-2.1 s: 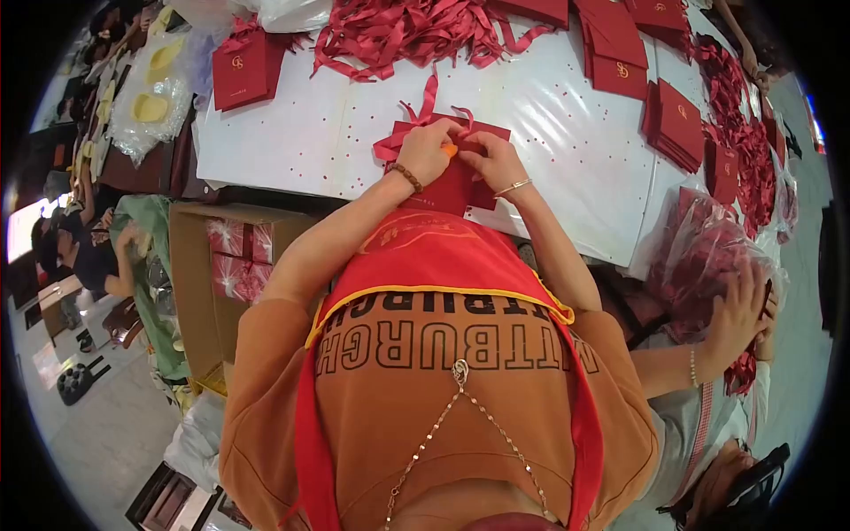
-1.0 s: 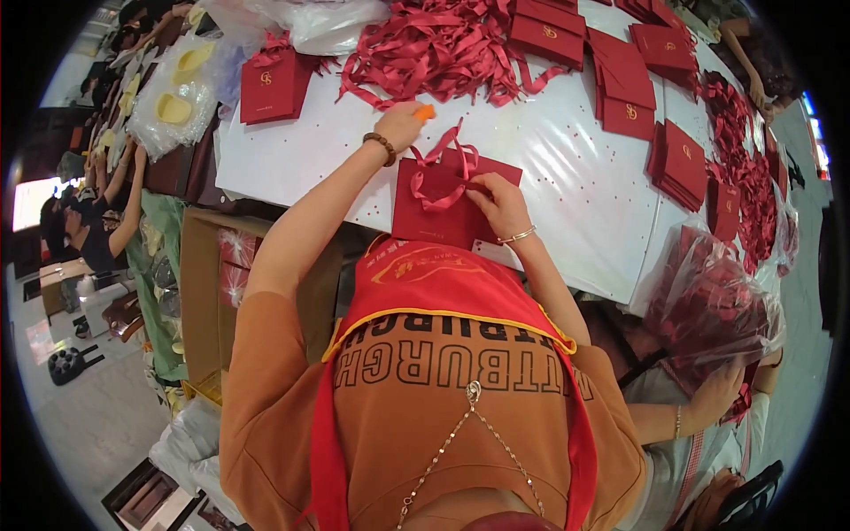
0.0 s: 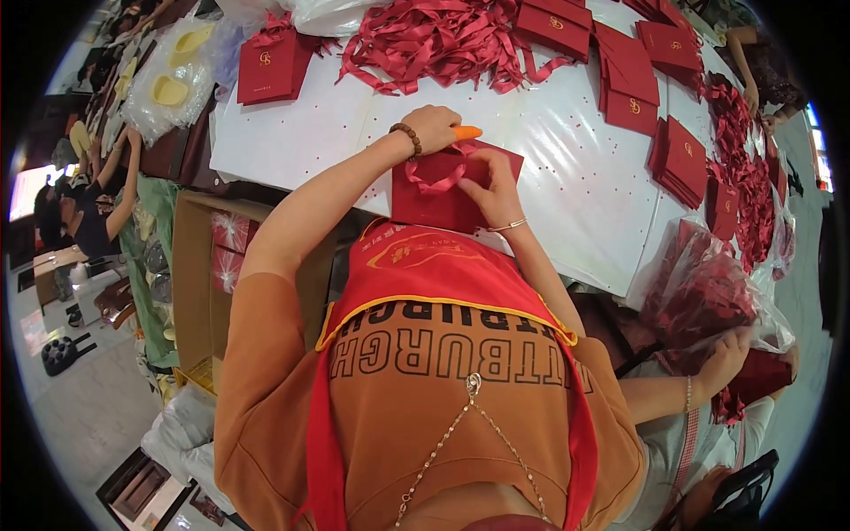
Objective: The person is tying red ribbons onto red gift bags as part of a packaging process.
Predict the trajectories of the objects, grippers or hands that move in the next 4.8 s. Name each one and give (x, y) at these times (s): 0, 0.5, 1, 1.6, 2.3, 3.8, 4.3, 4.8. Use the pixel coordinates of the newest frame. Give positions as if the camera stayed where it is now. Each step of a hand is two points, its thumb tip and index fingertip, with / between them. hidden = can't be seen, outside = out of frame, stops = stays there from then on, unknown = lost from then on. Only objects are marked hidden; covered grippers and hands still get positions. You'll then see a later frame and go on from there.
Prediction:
red gift bag with gold logo: (433, 190) (428, 173) (386, 156) (310, 150) stops
red gift bag with gold logo: (506, 170) (506, 170) (506, 170) (506, 170) (506, 170) (464, 179) stops
orange-handled threading hook: (466, 133) (392, 63) (362, 135) (436, 73) hidden hidden hidden (373, 145)
red satin ribbon: (436, 182) (449, 122) (401, 108) (324, 111) stops
red satin ribbon: hidden hidden hidden hidden hidden (375, 142) (372, 146) (366, 124)
left hand: (476, 135)/(449, 136) (406, 63)/(407, 55) (372, 124)/(366, 108) (438, 68)/(444, 63) (520, 45)/(524, 34) (438, 174)/(437, 164) (436, 149)/(442, 133) (379, 143)/(386, 139)
right hand: (462, 181)/(471, 156) (461, 172)/(482, 139) (464, 140)/(469, 127) (508, 153)/(510, 148) (518, 170)/(516, 168) (492, 153)/(492, 150) (481, 149)/(481, 147) (466, 160)/(475, 137)

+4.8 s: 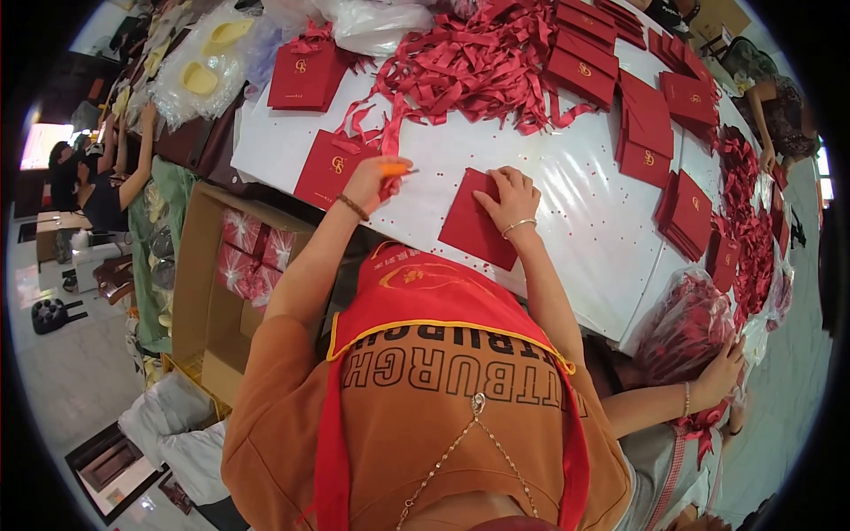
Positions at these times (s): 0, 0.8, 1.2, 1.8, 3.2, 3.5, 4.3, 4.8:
red gift bag with gold logo: (483, 220) (480, 233) (481, 236) (480, 239) (477, 239) (478, 239) (477, 232) (467, 225)
orange-handled threading hook: (394, 170) (457, 169) (461, 202) (471, 205) (480, 194) (485, 196) (432, 150) (369, 87)
red satin ribbon: (390, 149) (442, 185) (446, 166) (447, 166) (443, 199) (447, 203) (440, 194) (431, 155)
left hand: (401, 169)/(408, 166) (464, 157)/(470, 153) (467, 198)/(470, 197) (474, 199)/(477, 194) (481, 197)/(474, 192) (488, 201)/(483, 202) (439, 146)/(424, 146) (378, 83)/(379, 72)
right hand: (482, 195)/(493, 174) (478, 210)/(490, 192) (486, 207)/(489, 193) (483, 208)/(485, 196) (483, 217)/(493, 209) (485, 218)/(494, 212) (484, 206)/(491, 198) (470, 195)/(476, 187)

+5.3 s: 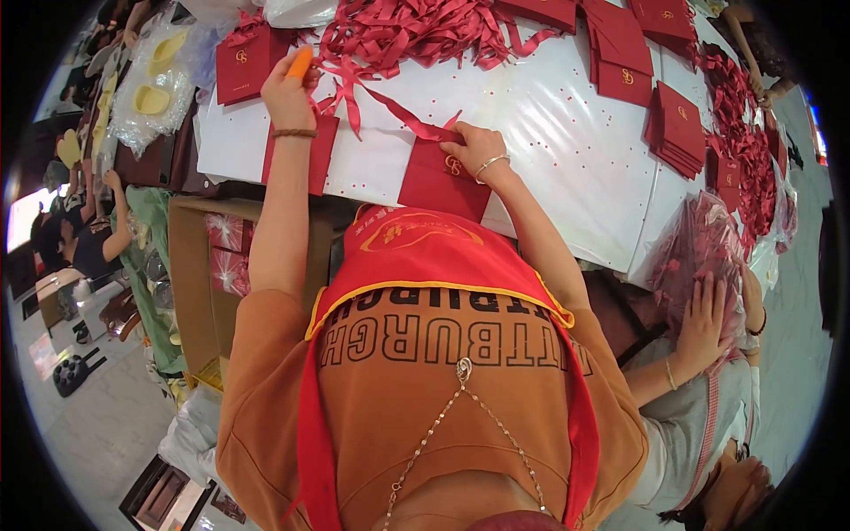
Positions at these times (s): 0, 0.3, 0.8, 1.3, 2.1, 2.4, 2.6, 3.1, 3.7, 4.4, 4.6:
orange-handled threading hook: (300, 64) (282, 104) (360, 108) (435, 126) (457, 154) (460, 154) (461, 160) (461, 156) (462, 156) stops
red satin ribbon: (392, 106) (368, 118) (378, 153) (446, 123) (444, 122) (446, 122) (445, 123) (420, 142) (419, 142) (416, 148) (418, 149)
left hand: (311, 62)/(313, 50) (283, 94)/(284, 88) (371, 101)/(363, 99) (437, 126)/(442, 121) (459, 149)/(461, 147) (460, 147)/(461, 144) (463, 153)/(462, 149) (464, 151)/(463, 148) stops
right hand: (443, 144)/(450, 134) (442, 146)/(449, 137) (437, 144)/(443, 133) (472, 158)/(478, 143) (477, 153)/(477, 145) (478, 154)/(477, 146) (478, 154)/(478, 145) (478, 156)/(478, 147) (479, 156)/(478, 147) (479, 160)/(483, 149) (480, 161)/(486, 152)

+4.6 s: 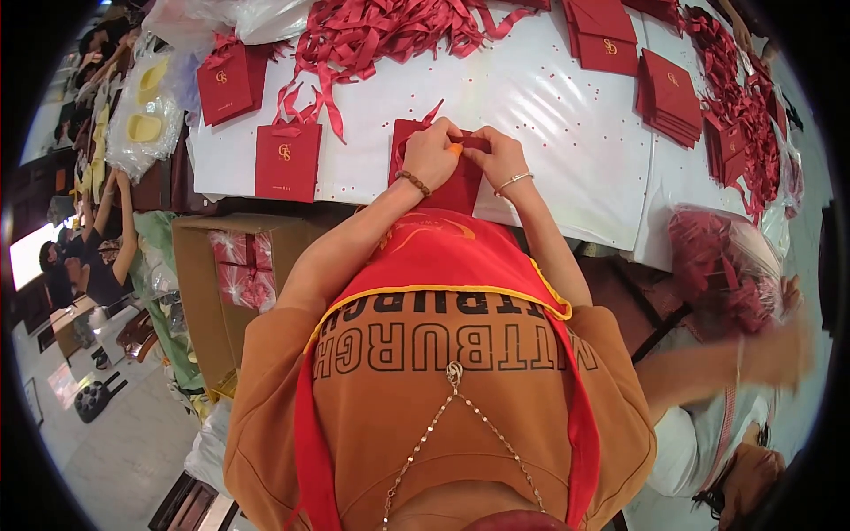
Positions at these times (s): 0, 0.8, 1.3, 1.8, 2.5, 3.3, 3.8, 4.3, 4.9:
red gift bag with gold logo: (437, 169) (430, 174) (429, 172) (420, 172) (463, 171) (450, 160) (450, 159) (449, 160) (440, 172)
orange-handled threading hook: (454, 149) (448, 134) (452, 107) (417, 49) (431, 116) outside (370, 129) (365, 98) (407, 131)
red satin ribbon: (402, 146) (416, 189) (430, 171) (428, 117) (457, 105) (432, 102) (460, 81) (452, 84) (430, 97)
red satin ribbon: hidden hidden hidden hidden hidden (308, 14) (360, 172) (364, 169) (386, 187)
left hand: (454, 143)/(454, 136) (450, 132)/(443, 134) (459, 108)/(455, 107) (428, 58)/(429, 65) (440, 107)/(436, 103) outside (373, 120)/(359, 113) (363, 101)/(361, 87) (414, 130)/(425, 116)
right hand: (467, 151)/(472, 141) (465, 155)/(461, 143) (465, 158)/(463, 146) (449, 168)/(451, 148) (506, 119)/(502, 105) (430, 135)/(430, 128) (451, 116)/(450, 102) (456, 117)/(455, 109) (437, 137)/(442, 124)

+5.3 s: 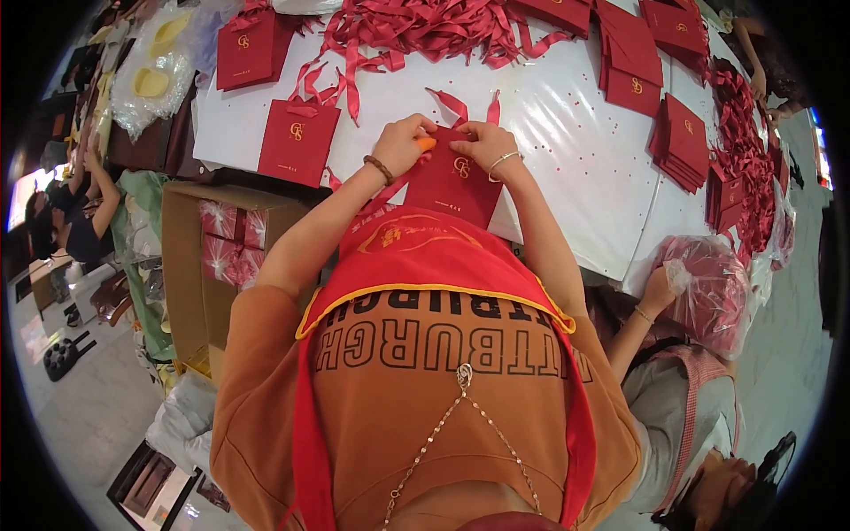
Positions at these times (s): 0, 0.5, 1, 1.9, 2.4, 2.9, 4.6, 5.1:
red gift bag with gold logo: (454, 178) (455, 178) (457, 183) (451, 182) (454, 182) (463, 173) (437, 175) (438, 174)
orange-handled threading hook: (425, 143) (436, 145) (439, 140) (445, 132) (460, 139) (412, 158) (422, 124) (407, 120)
red satin ribbon: (454, 105) (454, 107) (455, 107) (474, 118) (478, 116) (486, 105) (459, 97) (453, 98)
red satin ribbon: (388, 191) (381, 206) (335, 188) (388, 193) (393, 192) (400, 192) (403, 139) (390, 155)
left hand: (433, 139)/(438, 137) (440, 139)/(435, 136) (438, 144)/(442, 138) (447, 138)/(436, 136) (457, 138)/(447, 135) (418, 154)/(411, 142) (434, 119)/(434, 110) (418, 118)/(420, 109)
right hand: (452, 145)/(459, 133) (453, 145)/(456, 133) (456, 148)/(455, 134) (454, 158)/(458, 147) (454, 158)/(457, 150) (472, 142)/(480, 133) (431, 134)/(427, 121) (417, 131)/(412, 122)

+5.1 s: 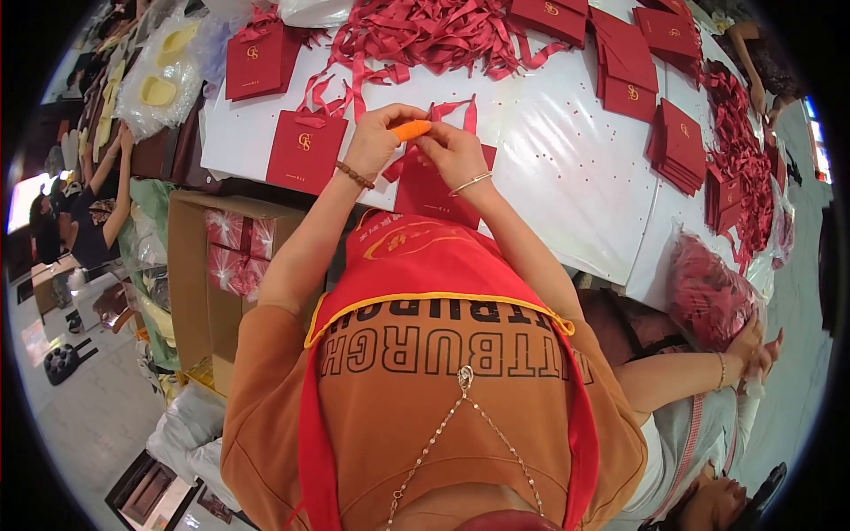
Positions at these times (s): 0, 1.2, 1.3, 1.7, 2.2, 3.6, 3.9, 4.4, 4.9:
orange-handled threading hook: (412, 130) (457, 149) (461, 158) (466, 159) (467, 158) (465, 161) (466, 160) (464, 161) (467, 153)
red satin ribbon: (396, 165) (422, 175) (437, 130) (437, 133) (469, 150) (467, 151) (469, 150) (474, 147) (432, 194)
left hand: (422, 129)/(424, 120) (462, 143)/(463, 139) (465, 155)/(467, 150) (468, 155)/(469, 150) (467, 158)/(472, 151) (462, 156)/(465, 146) (470, 162)/(470, 151) (469, 160)/(474, 138) (462, 154)/(459, 153)
right hand: (421, 141)/(417, 133) (484, 167)/(488, 156) (481, 165)/(482, 158) (483, 163)/(483, 153) (480, 167)/(480, 157) stops

